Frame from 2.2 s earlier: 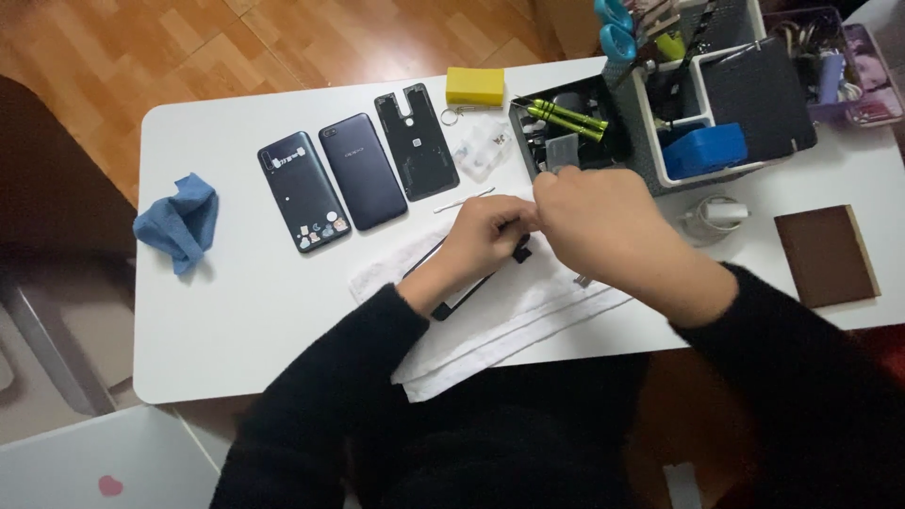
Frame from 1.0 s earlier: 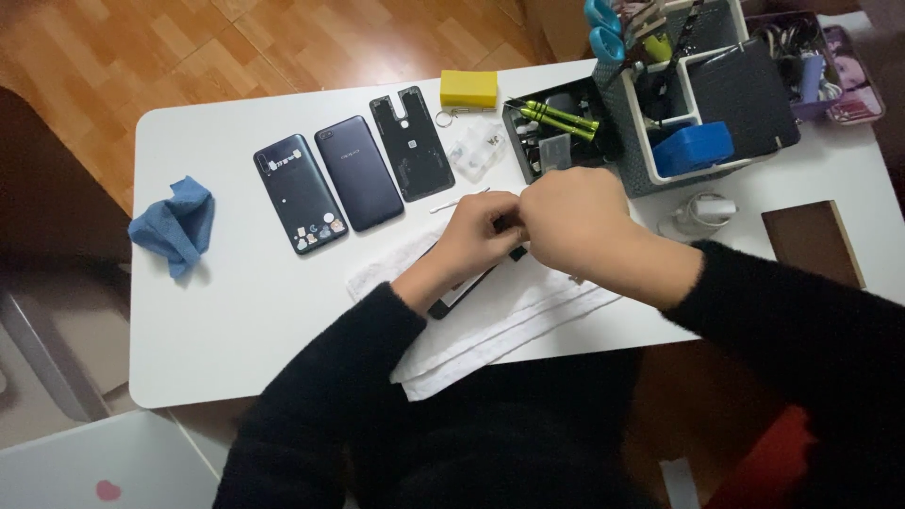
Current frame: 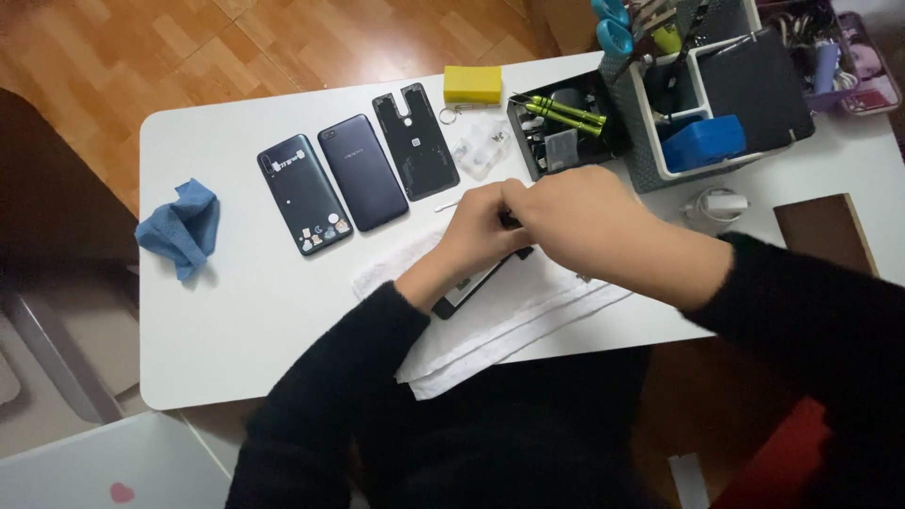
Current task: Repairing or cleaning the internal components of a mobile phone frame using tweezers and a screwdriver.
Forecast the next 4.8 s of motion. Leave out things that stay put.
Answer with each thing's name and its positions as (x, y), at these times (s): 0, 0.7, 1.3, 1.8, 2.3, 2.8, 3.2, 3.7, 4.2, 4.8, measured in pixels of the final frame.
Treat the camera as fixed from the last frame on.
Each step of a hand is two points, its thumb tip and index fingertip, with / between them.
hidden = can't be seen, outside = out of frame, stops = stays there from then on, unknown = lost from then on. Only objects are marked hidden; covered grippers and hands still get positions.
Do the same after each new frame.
left hand: (535, 229)/(531, 212) (528, 230)/(537, 223) (542, 226)/(536, 208) (539, 221)/(536, 199) (540, 225)/(540, 210) (542, 227)/(554, 205) (530, 229)/(545, 211) (530, 225)/(545, 209) (547, 219)/(525, 208) (543, 215)/(522, 202)
right hand: (549, 223)/(538, 211) (538, 220)/(527, 205) (547, 209)/(547, 198) (543, 208)/(539, 198) (536, 209)/(545, 198) (536, 212)/(536, 201) (542, 212)/(528, 202) (535, 219)/(526, 206) (559, 220)/(559, 204) (568, 208)/(565, 203)

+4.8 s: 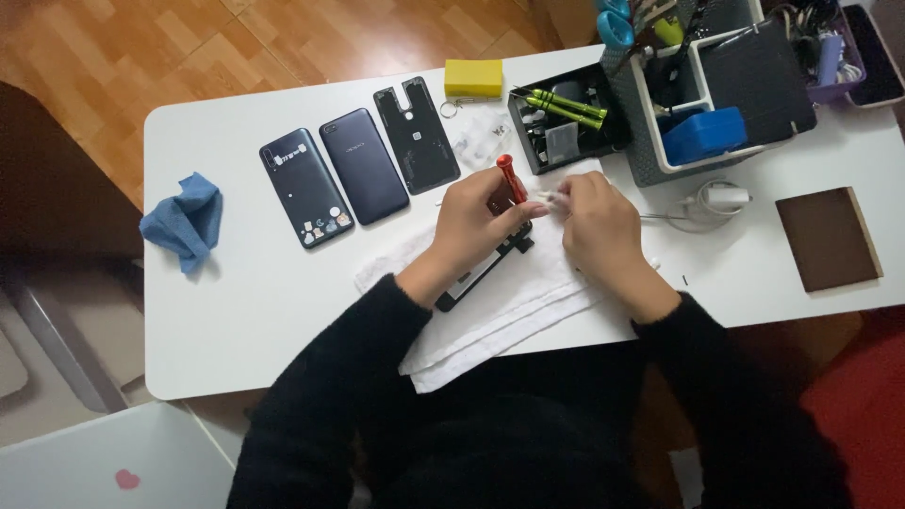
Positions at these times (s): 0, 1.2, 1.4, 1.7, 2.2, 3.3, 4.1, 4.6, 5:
red precision screwdriver: (513, 184) (490, 166) (491, 168) (490, 168) (491, 170) (553, 294) (544, 291) stops
small silver tool with white tip: (556, 199) (538, 213) (530, 219) (522, 231) (523, 227) (530, 217) stops
left hand: (542, 207)/(522, 195) (524, 184)/(503, 181) (524, 186)/(504, 182) (525, 186)/(506, 182) (525, 186)/(506, 180) (553, 303)/(534, 279) (521, 246)/(523, 231) (511, 239)/(523, 227) (516, 234)/(524, 226)
right hand: (568, 201)/(565, 197) (541, 215)/(544, 211) (540, 218)/(541, 216) (531, 234)/(531, 227) (531, 228)/(533, 223) (532, 214)/(542, 218) (534, 210)/(540, 219) stops

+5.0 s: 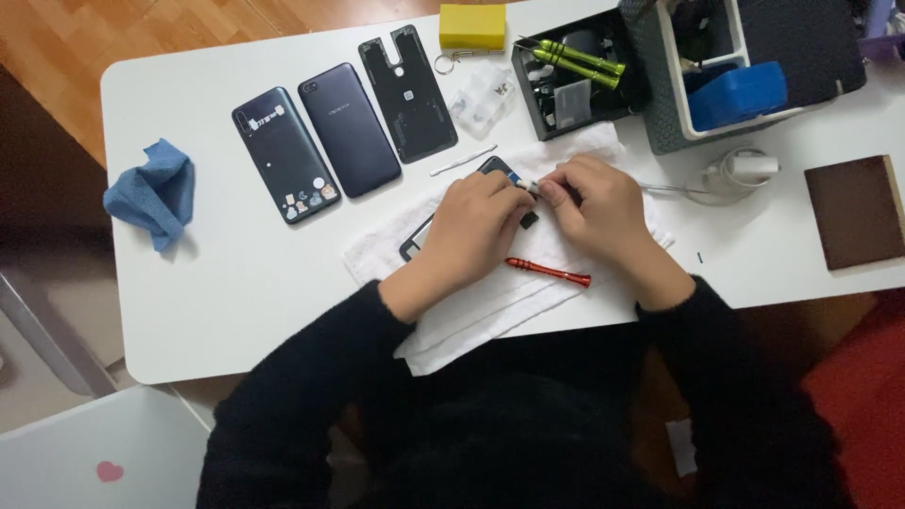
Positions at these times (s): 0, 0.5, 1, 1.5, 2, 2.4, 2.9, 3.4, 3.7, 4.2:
red precision screwdriver: (547, 271) (532, 212) (517, 151) (523, 154) (524, 157) (531, 154) (530, 156) (540, 158) (547, 160) (550, 151)
small silver tool with white tip: (536, 189) (561, 175) (574, 162) (579, 153) (576, 153) (583, 166) (561, 220) stops
left hand: (519, 209)/(528, 200) (546, 229)/(558, 226) (526, 168)/(526, 161) (531, 176)/(533, 165) (533, 177)/(534, 167) (552, 177)/(540, 168) (566, 172)/(519, 178) (549, 178)/(570, 144) (546, 188)/(541, 177) (545, 186)/(547, 166)
right hand: (544, 179)/(550, 187) (575, 160)/(580, 157) (578, 159)/(579, 159) (581, 152)/(580, 159) (580, 152)/(580, 156) (577, 171)/(582, 164) (566, 180)/(571, 150) (532, 156)/(520, 149) (517, 168)/(516, 129) (524, 153)/(528, 132)

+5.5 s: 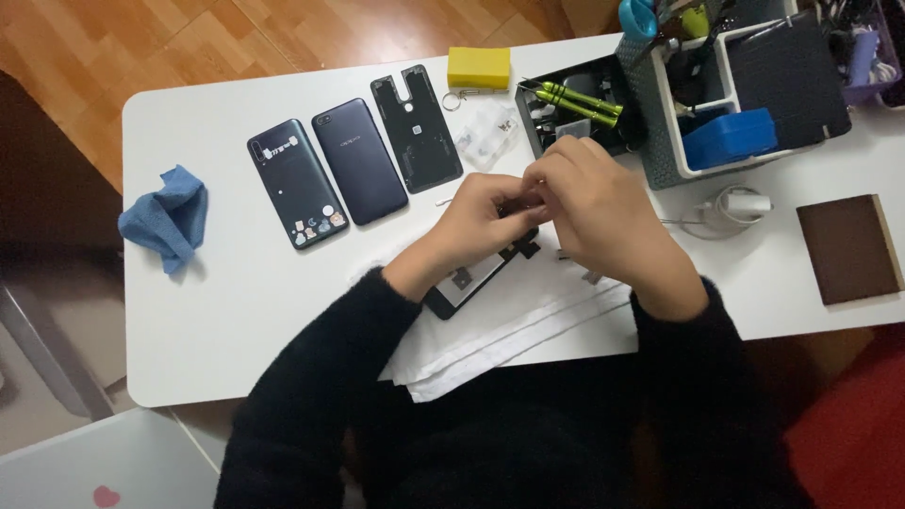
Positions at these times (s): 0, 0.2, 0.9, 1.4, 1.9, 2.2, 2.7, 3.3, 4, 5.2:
red precision screwdriver: (534, 194) (534, 195) (533, 200) (540, 194) (549, 194) (553, 188) (512, 154) (496, 142) (497, 135) (542, 295)
small silver tool with white tip: (563, 254) (563, 254) (563, 254) (563, 254) (563, 254) (563, 254) (547, 244) (529, 232) (527, 221) (532, 223)
left hand: (547, 214)/(553, 208) (547, 206)/(537, 198) (547, 217)/(543, 209) (555, 219)/(549, 206) (551, 222)/(545, 211) (555, 210)/(553, 201) (531, 174)/(526, 164) (517, 160)/(510, 151) (514, 156)/(506, 149) (527, 293)/(521, 289)
right hand: (543, 185)/(530, 184) (534, 185)/(529, 174) (542, 179)/(535, 176) (530, 186)/(546, 174) (539, 187)/(532, 173) (548, 196)/(533, 162) (569, 240)/(570, 231) (538, 238)/(540, 223) (537, 227)/(535, 213) (535, 227)/(535, 218)

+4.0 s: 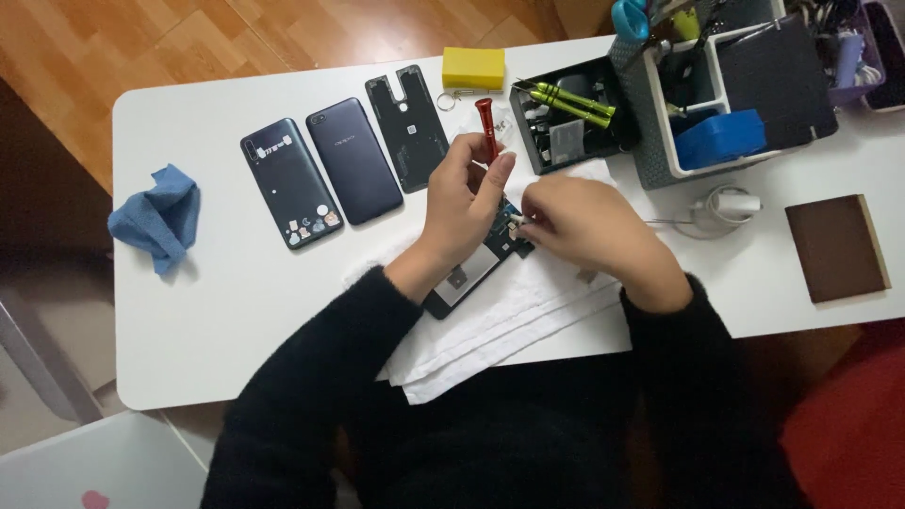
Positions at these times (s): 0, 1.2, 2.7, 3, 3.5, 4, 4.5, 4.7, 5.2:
red precision screwdriver: (491, 136) (535, 293) (527, 294) stops
small silver tool with white tip: (520, 221) (526, 222) (538, 188) (541, 187) (552, 182) (554, 184) (554, 191) stops
left hand: (508, 156)/(500, 148) (521, 292)/(515, 288) (523, 228)/(524, 223) (514, 227)/(516, 217) (511, 226)/(514, 213) (517, 233)/(514, 217) (519, 233)/(505, 225) (525, 229)/(507, 227) (527, 224)/(507, 222)
right hand: (530, 227)/(529, 212) (528, 227)/(528, 217) (543, 189)/(540, 191) (546, 189)/(540, 188) (558, 185)/(551, 182) (556, 186)/(551, 184) (557, 190)/(556, 194) stops

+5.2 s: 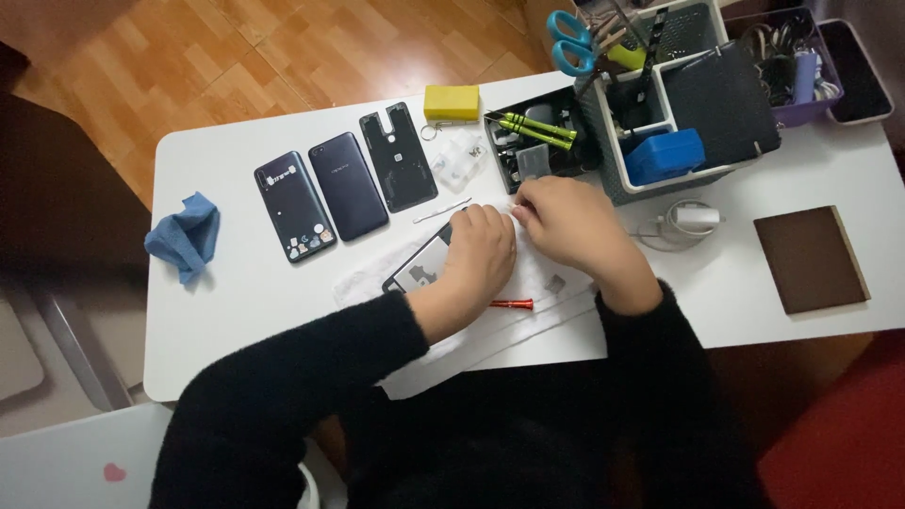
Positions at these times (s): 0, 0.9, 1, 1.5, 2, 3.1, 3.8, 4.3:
left hand: (505, 239)/(487, 237) (496, 238)/(497, 231) (496, 239)/(498, 231) (487, 242)/(487, 233) (494, 247)/(484, 239) (491, 240)/(502, 232) (490, 255)/(481, 240) (483, 231)/(477, 243)

